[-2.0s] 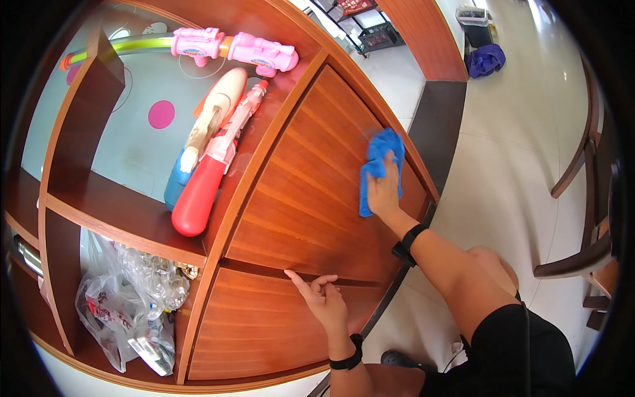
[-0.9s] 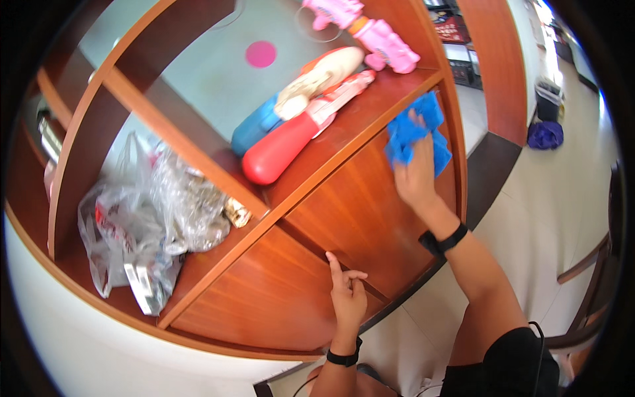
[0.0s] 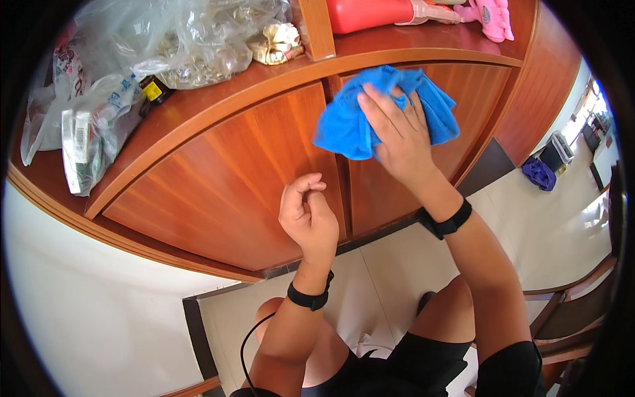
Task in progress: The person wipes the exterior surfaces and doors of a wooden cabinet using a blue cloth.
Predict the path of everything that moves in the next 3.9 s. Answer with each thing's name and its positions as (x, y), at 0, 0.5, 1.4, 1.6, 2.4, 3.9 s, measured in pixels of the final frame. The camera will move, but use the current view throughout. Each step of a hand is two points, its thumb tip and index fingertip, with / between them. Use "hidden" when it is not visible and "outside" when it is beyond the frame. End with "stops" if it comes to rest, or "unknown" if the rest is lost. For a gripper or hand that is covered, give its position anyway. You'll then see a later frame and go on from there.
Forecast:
blue cloth: (382, 111) (415, 195) (442, 174) (428, 188) (442, 179) (350, 166)
left hand: (309, 191)/(313, 175) (312, 188)/(315, 175) (342, 194)/(339, 168) (343, 192)/(340, 169) (356, 200)/(359, 180) (316, 180)/(318, 172)
right hand: (377, 124)/(359, 98) (429, 181)/(432, 173) (437, 167)/(446, 164) (434, 171)/(431, 169) (444, 169)/(448, 168) (335, 194)/(333, 175)

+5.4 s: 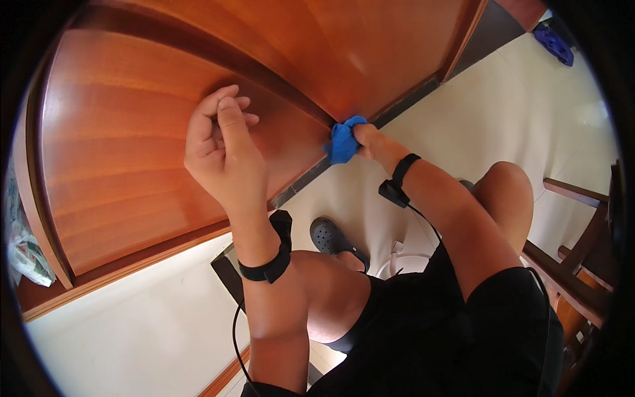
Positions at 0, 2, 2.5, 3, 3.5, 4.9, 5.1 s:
blue cloth: (344, 140) outside (430, 144) (425, 161) hidden (449, 50) (447, 59)
left hand: (225, 98)/(233, 89) (301, 85)/(314, 68) (387, 148)/(379, 77) (338, 99)/(378, 106) (320, 83)/(338, 55) (359, 117)/(370, 110) (355, 115)/(364, 108)

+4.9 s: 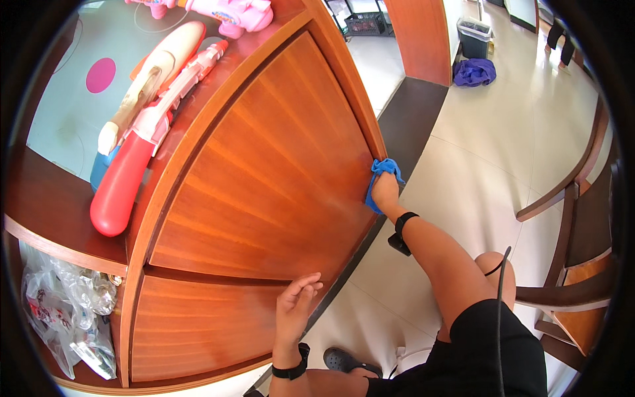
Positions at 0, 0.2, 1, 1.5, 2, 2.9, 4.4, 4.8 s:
blue cloth: (383, 179) (387, 185) (374, 131) (383, 280) (363, 145) (214, 182) (298, 248) (307, 262)
wooden cabinet door: (278, 179) (278, 179) (278, 179) (278, 179) (278, 179) (278, 179) (278, 188) (281, 191)
left hand: (311, 285)/(319, 276) (308, 284)/(315, 276) (307, 283)/(311, 274) (294, 281)/(303, 272) (289, 282)/(292, 269) (277, 286)/(243, 263) (297, 287)/(251, 264) (292, 282)/(246, 260)
right hand: (381, 170)/(380, 169) (385, 176)/(383, 176) (371, 132)/(368, 123) (418, 249)/(399, 230) (381, 130)/(367, 118) (218, 233)/(198, 212) (306, 221)/(291, 209) (305, 243)/(294, 234)

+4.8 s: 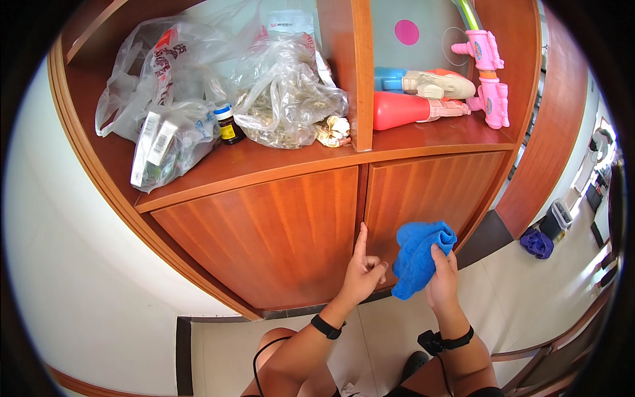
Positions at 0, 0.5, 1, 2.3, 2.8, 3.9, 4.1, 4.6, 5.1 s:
blue cloth: (421, 256) (418, 252) (402, 269) (392, 311) (329, 318) (345, 213) (372, 235) (452, 240) (394, 209)
left hand: (382, 264)/(359, 226) (378, 258)/(358, 225) (383, 254)/(390, 251) (382, 314)/(407, 304) (340, 307)/(333, 283) (365, 210)/(366, 202) (395, 228)/(394, 216) (380, 214)/(394, 210) (299, 213)/(310, 215)
right hand: (435, 244)/(425, 236) (451, 239)/(430, 226) (433, 244)/(406, 240) (425, 282)/(388, 291) (415, 287)/(402, 260) (405, 293)/(402, 283) (432, 248)/(427, 245) (460, 234)/(447, 223) (366, 220)/(380, 199)

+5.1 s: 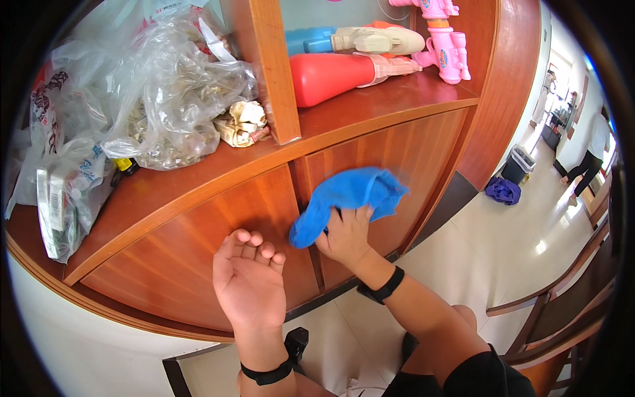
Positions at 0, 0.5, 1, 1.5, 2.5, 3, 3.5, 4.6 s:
blue cloth: (349, 198) (380, 163) (297, 195) (296, 202) (361, 309) (374, 303) (380, 298) (390, 303)
left hand: (232, 240)/(246, 239) (207, 259)/(218, 249) (191, 272)/(200, 262) (176, 275)/(185, 269) (252, 273)/(278, 269) (319, 292)/(328, 278) (330, 275)/(327, 267) (358, 283)/(359, 285)
right hand: (319, 218)/(330, 190) (347, 178)/(375, 146) (284, 213)/(291, 175) (286, 215)/(290, 181) (381, 275)/(355, 263) (382, 286)/(366, 274) (361, 305)/(354, 283) (377, 312)/(399, 269)

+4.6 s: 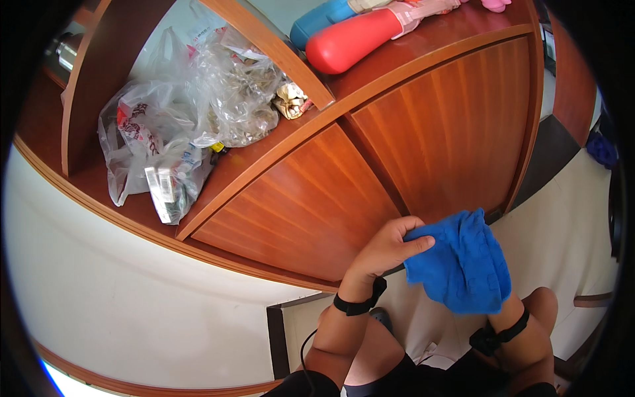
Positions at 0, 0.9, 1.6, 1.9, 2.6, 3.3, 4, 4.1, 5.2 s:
blue cloth: (458, 261) (460, 240) (458, 238) (514, 191) (533, 129) (532, 143) (452, 232) (445, 234) (182, 306)
left hand: (429, 234)/(434, 238) (434, 233)/(428, 215) (419, 221)/(415, 205) (410, 218)/(405, 199) (414, 243)/(415, 216) (421, 249)/(413, 206) (391, 213)/(434, 204) (381, 212)/(430, 202) (158, 312)/(166, 285)
right hand: (447, 268)/(467, 223) (451, 221)/(458, 208) (475, 211)/(473, 210) (533, 164)/(523, 160) (535, 119)/(539, 112) (538, 129)/(540, 126) (485, 196)/(457, 201) (479, 195)/(452, 201) (452, 247)/(445, 253)

